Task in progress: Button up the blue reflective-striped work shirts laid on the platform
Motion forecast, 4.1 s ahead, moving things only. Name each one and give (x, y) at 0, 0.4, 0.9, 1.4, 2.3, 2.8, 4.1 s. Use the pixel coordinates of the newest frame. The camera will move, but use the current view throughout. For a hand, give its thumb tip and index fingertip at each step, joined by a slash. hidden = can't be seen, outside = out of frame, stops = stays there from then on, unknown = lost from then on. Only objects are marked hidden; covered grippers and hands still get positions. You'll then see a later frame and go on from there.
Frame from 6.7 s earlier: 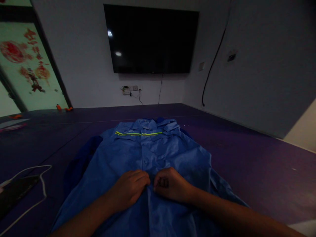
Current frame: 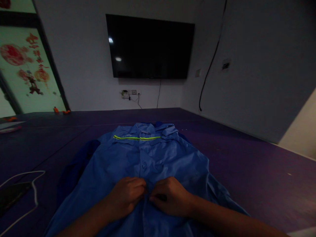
left hand: (142, 195)/(146, 198) (142, 187)/(146, 189) (141, 186)/(147, 187) (142, 186)/(148, 188) (142, 189)/(145, 192) (142, 191)/(149, 194) (143, 199)/(149, 200)
right hand: (153, 200)/(153, 203) (153, 191)/(151, 193) (153, 192)/(150, 194) (149, 194)/(153, 201) (152, 193)/(144, 193) (151, 194)/(147, 192) (153, 191)/(151, 198)

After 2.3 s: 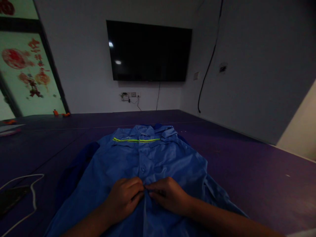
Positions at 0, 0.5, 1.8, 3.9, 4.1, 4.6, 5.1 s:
left hand: (141, 192)/(144, 195) (142, 193)/(148, 197) (142, 202)/(148, 203) unknown
right hand: (151, 197)/(143, 196) (151, 197)/(146, 195) (152, 194)/(150, 201) (152, 220)/(155, 215) (155, 183)/(156, 189) (152, 192)/(153, 193) (163, 170)/(159, 157)

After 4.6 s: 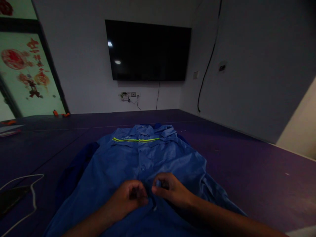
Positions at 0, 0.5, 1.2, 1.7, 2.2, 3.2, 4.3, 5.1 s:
left hand: (150, 203)/(145, 199) (130, 165)/(127, 167) (152, 197)/(146, 197) (140, 200)/(151, 196) (138, 198)/(147, 199) (141, 196)/(149, 200) (136, 195)/(147, 181) (136, 201)/(149, 194)
right hand: (151, 191)/(153, 192) (162, 169)/(158, 156) (155, 178)/(155, 166) (155, 181)/(159, 188) (151, 192)/(152, 196) (148, 200)/(156, 203) (148, 196)/(156, 201) (149, 197)/(148, 201)

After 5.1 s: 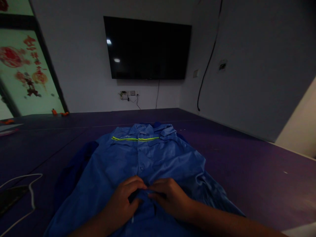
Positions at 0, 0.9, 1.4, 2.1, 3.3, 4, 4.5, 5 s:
left hand: (136, 200)/(148, 193) (139, 197)/(147, 194) (139, 196)/(148, 197) (143, 198)/(148, 197) (143, 199)/(151, 197) (146, 201)/(153, 199) (145, 197)/(150, 195) (145, 195)/(150, 192)
right hand: (149, 196)/(148, 200) (152, 196)/(146, 195) (155, 196)/(144, 192) (153, 196)/(151, 198) (155, 198)/(151, 199) (157, 204)/(159, 207) (154, 197)/(151, 198) (153, 198)/(152, 201)

